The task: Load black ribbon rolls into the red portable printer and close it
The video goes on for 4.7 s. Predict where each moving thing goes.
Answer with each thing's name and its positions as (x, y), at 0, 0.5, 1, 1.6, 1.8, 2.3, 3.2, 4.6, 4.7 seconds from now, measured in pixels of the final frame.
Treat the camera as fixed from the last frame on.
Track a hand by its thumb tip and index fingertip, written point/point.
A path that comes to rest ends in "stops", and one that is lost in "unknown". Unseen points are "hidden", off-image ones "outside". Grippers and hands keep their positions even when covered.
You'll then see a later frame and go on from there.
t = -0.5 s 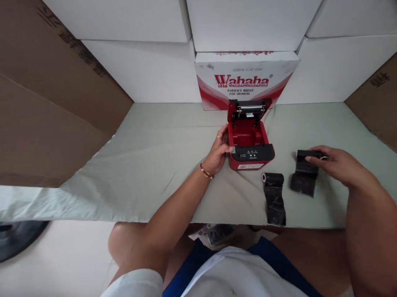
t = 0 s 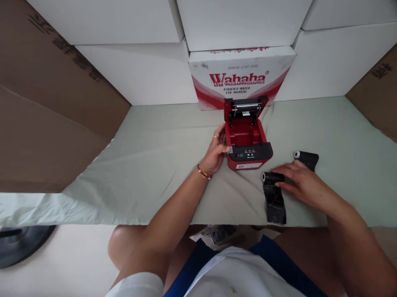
black ribbon roll with shorter tail: (273, 181) (248, 133) (244, 139) (244, 139) hidden hidden hidden (242, 138) (242, 137)
left hand: (230, 149)/(227, 124) (227, 148)/(217, 125) (248, 166)/(257, 153) (250, 166)/(259, 155) (250, 166)/(261, 157) (250, 164)/(255, 145) (229, 145)/(220, 120) (222, 132)/(223, 124) (222, 132)/(223, 124)
right hand: (276, 183)/(269, 176) (252, 134)/(244, 125) (243, 129)/(239, 127) (272, 112)/(260, 109) (279, 134)/(262, 130) (271, 146)/(257, 138) (273, 155)/(254, 141) (243, 133)/(243, 136) (241, 134)/(241, 137)

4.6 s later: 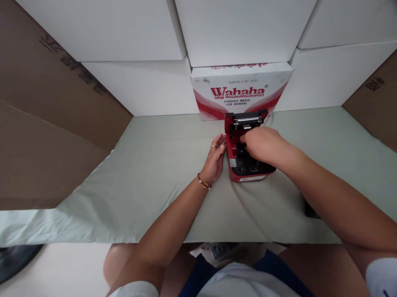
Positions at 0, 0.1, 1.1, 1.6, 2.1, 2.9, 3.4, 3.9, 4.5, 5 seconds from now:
red and black portable printer: (248, 154) (248, 154) (248, 153) (250, 155) (245, 144) (245, 144) (245, 144) (247, 151) (246, 151) (249, 152)
black ribbon roll with longer tail: (314, 172) (314, 172) (314, 172) (309, 173) (294, 174) (250, 178) (253, 171) (245, 146) (245, 150) (245, 150)
black ribbon roll with shorter tail: (243, 149) (244, 149) (273, 194) stops
left hand: (224, 144)/(224, 135) (223, 144)/(224, 136) (224, 146)/(224, 135) (230, 158)/(226, 131) (229, 153)/(232, 150) (242, 171)/(249, 151) (240, 174)/(240, 143) (261, 190)/(263, 173) (253, 180)/(263, 174) (252, 179)/(262, 173)
right hand: (244, 144)/(244, 147) (242, 145)/(242, 147) (277, 189)/(272, 181) (308, 169)/(304, 164) unknown

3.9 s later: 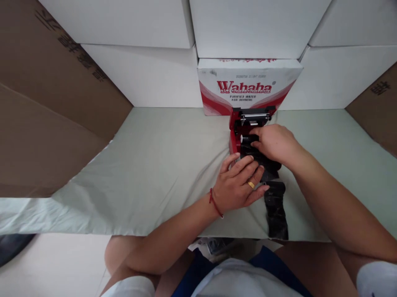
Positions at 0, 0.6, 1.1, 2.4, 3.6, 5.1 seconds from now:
black ribbon roll with longer tail: (249, 143) (249, 147) (249, 147) hidden (248, 148) (310, 180)
left hand: (265, 187)/(268, 170) (257, 176)/(267, 171) (256, 176)/(266, 170) (237, 158)/(233, 137) (236, 158)/(226, 128) (235, 156)/(231, 130)
right hand: (254, 142)/(249, 136) (253, 136)/(249, 134) (281, 111)/(267, 109) (278, 157)/(264, 149) (249, 138)/(248, 141) (275, 186)/(268, 182)

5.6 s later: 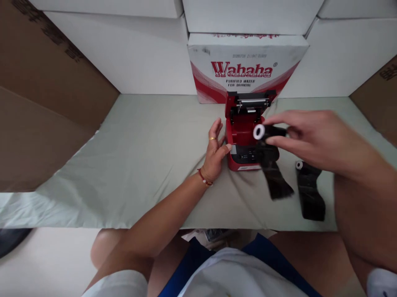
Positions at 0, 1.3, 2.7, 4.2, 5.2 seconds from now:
black ribbon roll with shorter tail: (269, 136) (248, 138) hidden (247, 139) (293, 165)
left hand: (230, 147)/(220, 120) (258, 172)/(273, 160) (223, 143)/(237, 140) (233, 149)/(227, 118) (232, 147)/(229, 118)
right hand: (269, 143)/(262, 130) (285, 100)/(263, 101) (280, 146)/(262, 141) (253, 131)/(248, 133) (295, 158)/(292, 155)

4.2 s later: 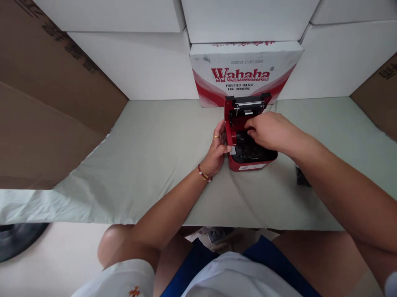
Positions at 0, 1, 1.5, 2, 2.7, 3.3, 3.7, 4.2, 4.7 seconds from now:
black ribbon roll with longer tail: (301, 176) (301, 176) (311, 173) (276, 152) (243, 133) (245, 136) (245, 136) hidden hidden
black ribbon roll with shorter tail: (244, 139) (285, 160) stops
left hand: (232, 149)/(226, 119) (231, 147)/(228, 120) (231, 147)/(228, 120) (231, 147)/(227, 120) (233, 145)/(227, 121) (250, 168)/(259, 158) (250, 168)/(257, 158) (246, 167)/(250, 148) (230, 148)/(234, 131)
right hand: (251, 132)/(247, 133) (293, 157)/(291, 155) (307, 171)/(304, 166) unknown

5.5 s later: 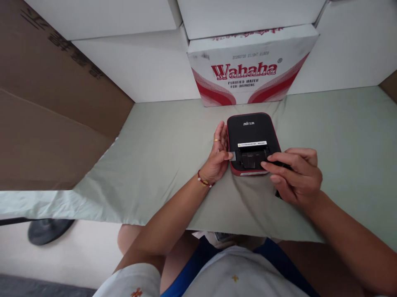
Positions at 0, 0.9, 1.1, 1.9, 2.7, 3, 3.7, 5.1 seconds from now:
black ribbon roll with longer tail: hidden (248, 138) (249, 138) (252, 138) (321, 194) stops
black ribbon roll with shorter tail: (294, 168) (294, 168) (294, 168) (294, 168) (294, 168) (293, 165) (274, 141) (248, 139)
left hand: (233, 152)/(224, 121) (233, 154)/(231, 124) (234, 153)/(231, 124) (234, 153)/(231, 125) (232, 152)/(231, 125) (233, 150)/(231, 125) (233, 151)/(229, 123) (255, 176)/(268, 161)
right hand: (270, 175)/(258, 167) (250, 140)/(242, 133) (256, 135)/(247, 131) (253, 140)/(249, 132) (329, 164)/(327, 153) (303, 163)/(299, 155) (282, 142)/(278, 130) (286, 103)/(270, 92)

